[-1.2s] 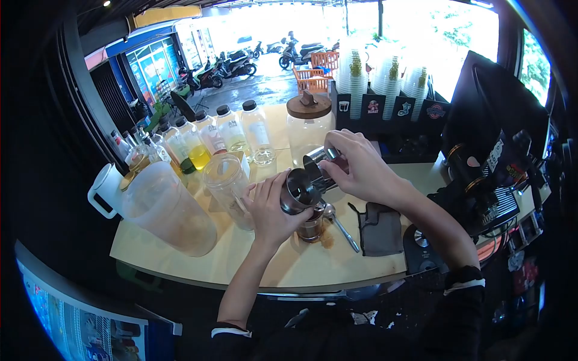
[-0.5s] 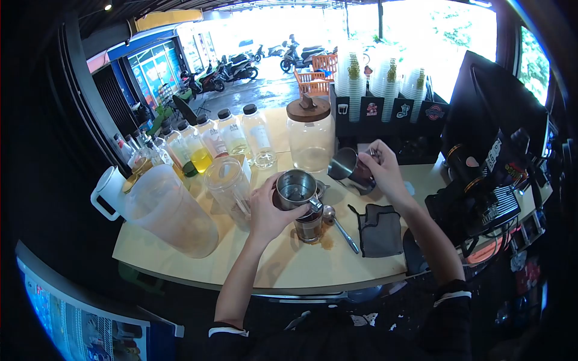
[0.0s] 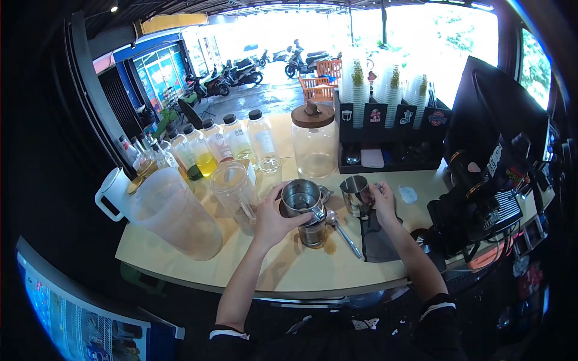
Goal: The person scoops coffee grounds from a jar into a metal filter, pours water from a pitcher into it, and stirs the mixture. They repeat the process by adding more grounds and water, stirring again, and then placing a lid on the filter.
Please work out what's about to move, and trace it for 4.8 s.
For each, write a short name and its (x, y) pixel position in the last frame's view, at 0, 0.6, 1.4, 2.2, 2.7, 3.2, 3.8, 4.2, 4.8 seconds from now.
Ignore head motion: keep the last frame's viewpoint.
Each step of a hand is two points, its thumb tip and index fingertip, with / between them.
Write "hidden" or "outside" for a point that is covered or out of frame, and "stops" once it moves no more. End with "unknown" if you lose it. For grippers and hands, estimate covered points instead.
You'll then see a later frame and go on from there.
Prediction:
small steel pitcher: (357, 196) (352, 196) (339, 197) stops
clear jar of coffee grounds: (237, 196) (237, 196) (237, 196) (245, 215) (247, 227) (249, 226) (245, 227) (254, 213) (256, 211)
left hand: (311, 214)/(293, 182) (314, 218)/(299, 184) (257, 219)/(225, 194) (263, 227)/(239, 198) (264, 229)/(233, 206) (261, 225)/(233, 205) (264, 231)/(232, 206) (258, 224)/(228, 202) (262, 229)/(231, 201)
right hand: (369, 182)/(372, 187) (365, 191)/(365, 197) (355, 184)/(367, 168) (234, 213)/(229, 202) (256, 243)/(253, 237) (258, 240)/(254, 233) (257, 244)/(254, 240) (265, 225)/(259, 224) (278, 216)/(271, 216)

